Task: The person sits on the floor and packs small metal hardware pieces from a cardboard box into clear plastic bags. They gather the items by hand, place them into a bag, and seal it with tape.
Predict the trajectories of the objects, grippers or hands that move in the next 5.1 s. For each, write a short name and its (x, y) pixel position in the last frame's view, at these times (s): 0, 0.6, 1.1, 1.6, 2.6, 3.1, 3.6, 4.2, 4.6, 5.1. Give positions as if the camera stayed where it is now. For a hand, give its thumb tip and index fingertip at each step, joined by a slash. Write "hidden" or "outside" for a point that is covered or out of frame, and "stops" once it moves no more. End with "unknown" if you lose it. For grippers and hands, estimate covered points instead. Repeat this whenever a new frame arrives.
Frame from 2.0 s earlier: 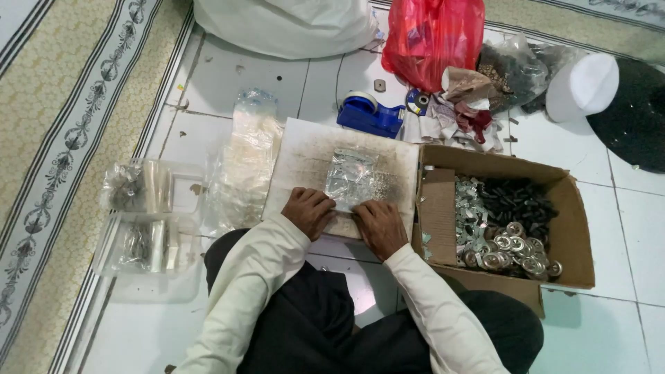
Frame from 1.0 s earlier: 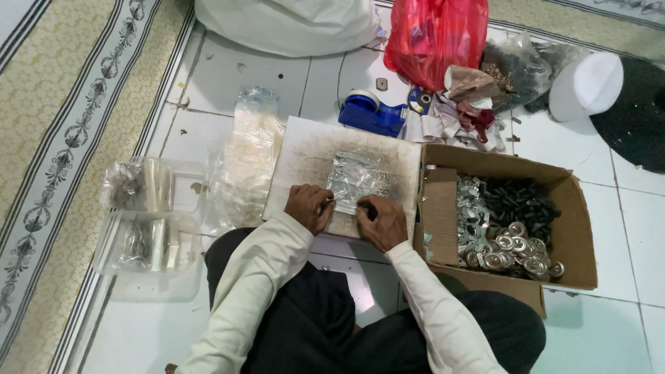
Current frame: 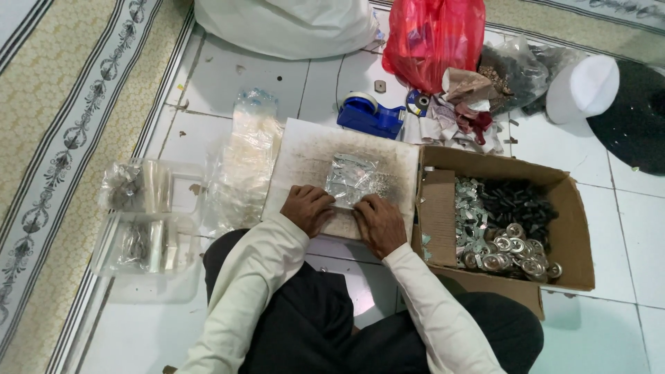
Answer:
strip of clear tape: hidden hidden hidden hidden hidden hidden (400, 114) (406, 113) (409, 114) (429, 103)
left hand: (336, 212)/(333, 201) (330, 200)/(330, 196) (328, 201)/(331, 199) (334, 214)/(337, 214) (344, 227)/(354, 208) stops
right hand: (354, 212)/(355, 210) (358, 211)/(357, 207) (361, 209)/(360, 207) (369, 214)/(360, 215) (402, 115)/(396, 112) (394, 113)/(398, 114) (407, 113)/(405, 115) (398, 112)/(414, 108) (400, 115)/(416, 111) (427, 122)/(430, 110)

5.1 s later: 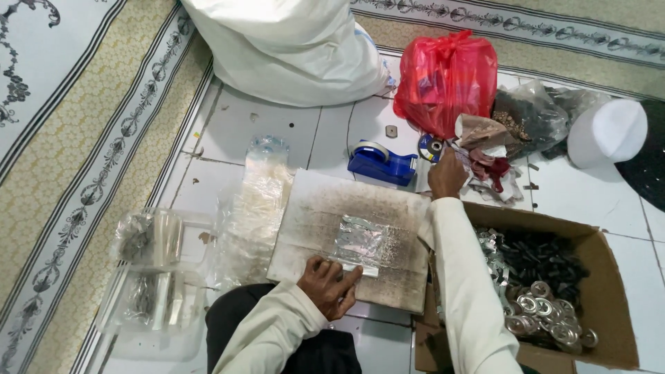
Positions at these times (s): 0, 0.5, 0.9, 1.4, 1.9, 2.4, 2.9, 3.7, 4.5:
clear plastic bag of metal hardware: (361, 244) (357, 245) (350, 246) (347, 247) (347, 245) (346, 245) (354, 248) (360, 238) (380, 258)
strip of clear tape: (443, 149) (378, 186) (352, 240) (350, 245) (350, 244) (353, 241) (360, 244) hidden hidden
left hand: (352, 287)/(361, 268) (352, 289)/(364, 269) (355, 287)/(364, 268) (354, 288)/(364, 269) (355, 288)/(364, 269) (355, 287)/(361, 270) (353, 288)/(366, 268) (357, 263)/(357, 262) (357, 229)/(356, 226)
right hand: (440, 167)/(444, 156) (381, 205)/(374, 171) (358, 258)/(348, 235) (357, 262)/(349, 238) (354, 261)/(350, 237) (356, 254)/(357, 234) (360, 251)/(374, 241) (389, 274)/(391, 274) (384, 279)/(390, 279)

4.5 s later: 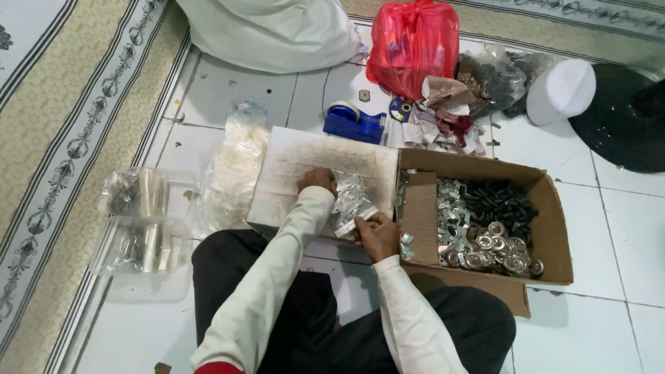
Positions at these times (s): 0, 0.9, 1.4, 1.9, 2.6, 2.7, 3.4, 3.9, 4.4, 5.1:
clear plastic bag of metal hardware: (352, 206) (291, 212) (157, 244) (130, 246) (131, 236) (124, 246) (142, 254) stops
left hand: (333, 184)/(332, 182) (267, 192)/(267, 189) (138, 234)/(139, 231) (94, 243)/(87, 246) (168, 234)/(160, 231) (185, 225)/(181, 224) (321, 230)/(326, 218) (484, 246)/(489, 240) (487, 242)/(494, 236) (498, 240)/(497, 234)
right hand: (355, 220)/(361, 222) (303, 220)/(309, 219) (165, 244)/(174, 239) (158, 242)/(176, 232) (198, 273)/(193, 266) (237, 263)/(233, 254) (433, 220)/(432, 212) (514, 244)/(519, 238) (514, 245)/(514, 244) (529, 242)/(536, 242)

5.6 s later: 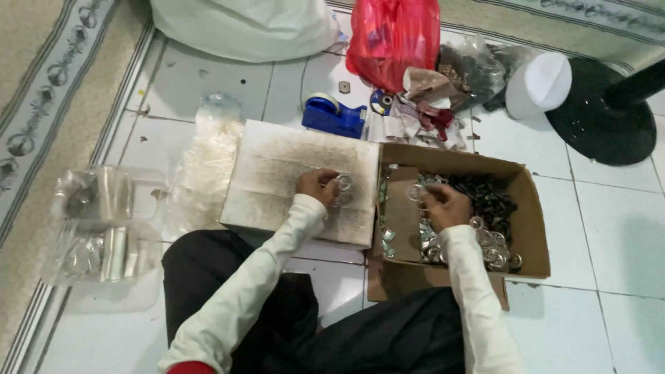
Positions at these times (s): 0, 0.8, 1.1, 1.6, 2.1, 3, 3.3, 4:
round silver metal disc: (343, 184) (286, 179) stops
round silver metal disc: (416, 193) (304, 184) stops
round silver metal disc: hidden hidden hidden (477, 224) (479, 223) (327, 189) (300, 178) (296, 189)
round silver metal disc: hidden hidden hidden (489, 236) (487, 238) (383, 199) (331, 188) (323, 187)
left hand: (335, 180)/(337, 174) (354, 185)/(355, 180) (443, 231)/(446, 227) (455, 239)/(455, 238) (472, 236)/(479, 233) (321, 191)/(320, 187) (294, 181)/(292, 177) (375, 195)/(379, 183)
right hand: (423, 192)/(427, 186) (433, 201)/(434, 193) (505, 231)/(496, 233) (479, 238)/(492, 233) (495, 234)/(498, 237) (383, 200)/(390, 198) (337, 188)/(342, 184) (496, 233)/(501, 227)

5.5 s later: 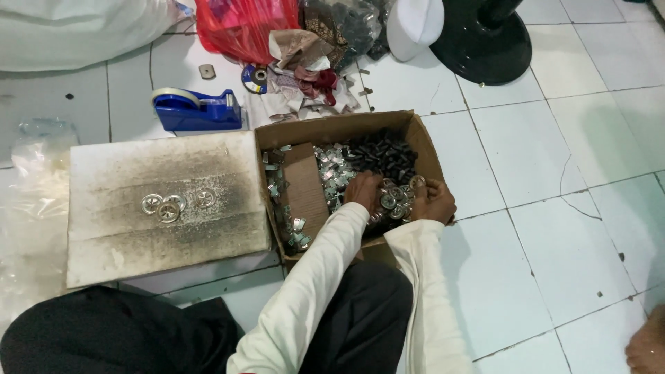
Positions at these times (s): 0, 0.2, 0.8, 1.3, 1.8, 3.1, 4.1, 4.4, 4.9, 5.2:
round silver metal disc: hidden (379, 189) (223, 207) (166, 209) (163, 210) (163, 210) hidden hidden hidden hidden
round silver metal disc: (418, 184) (419, 183) (286, 192) (201, 205) stops
round silver metal disc: hidden hidden hidden hidden hidden (380, 188) (182, 209) (162, 212) stops
round silver metal disc: hidden hidden hidden hidden hidden (405, 184) (233, 205) (188, 211) stops
left hand: (377, 199)/(381, 186) (373, 185)/(378, 182) (220, 207)/(213, 202) (167, 205)/(150, 197) (367, 201)/(369, 199) (382, 204)/(382, 203) (187, 206)/(185, 202) (161, 206)/(145, 197) (361, 193)/(358, 186) (364, 194)/(362, 187)
right hand: (419, 182)/(424, 183) (424, 180)/(428, 180) (292, 191)/(295, 184) (248, 198)/(242, 190) (405, 191)/(398, 182) (405, 183)/(414, 179) (240, 201)/(244, 192) (230, 198)/(235, 188) (394, 192)/(398, 185) (381, 196)/(379, 184)

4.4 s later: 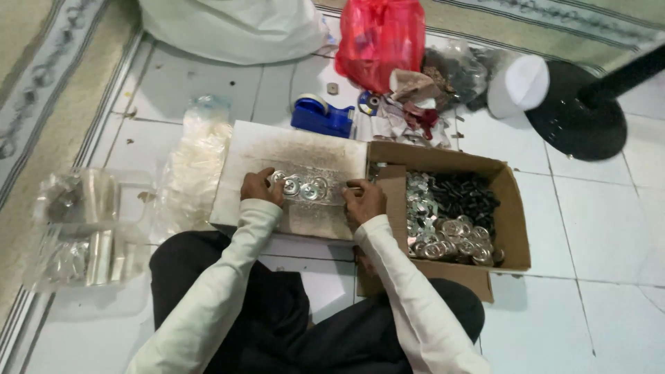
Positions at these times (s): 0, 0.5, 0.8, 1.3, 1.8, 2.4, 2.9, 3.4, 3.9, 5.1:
round silver metal disc: hidden hidden hidden (462, 221) (409, 192) (290, 183) (286, 184) (286, 184) (286, 184) hidden
round silver metal disc: hidden hidden hidden (483, 222) (443, 203) (319, 189) (319, 189) (319, 189) (319, 189) hidden
round silver metal disc: hidden hidden hidden hidden hidden hidden hidden hidden (465, 219) (334, 182)
round silver metal disc: hidden hidden hidden hidden hidden hidden hidden hidden (478, 221) (389, 189)
left hand: (282, 182)/(272, 171) (444, 220)/(441, 213) (443, 222)/(440, 216) (454, 220)/(457, 217) (406, 190)/(404, 190) (282, 181)/(271, 174) (432, 217)/(436, 211) (454, 224)/(453, 218) (457, 222)/(459, 216) (329, 179)/(327, 177)
right hand: (344, 190)/(348, 183) (476, 227)/(480, 222) (461, 228)/(459, 217) (486, 228)/(486, 223) (445, 203)/(448, 203) (356, 190)/(357, 182) (477, 223)/(481, 215) (468, 230)/(475, 224) (479, 222)/(483, 223) (397, 191)/(401, 187)

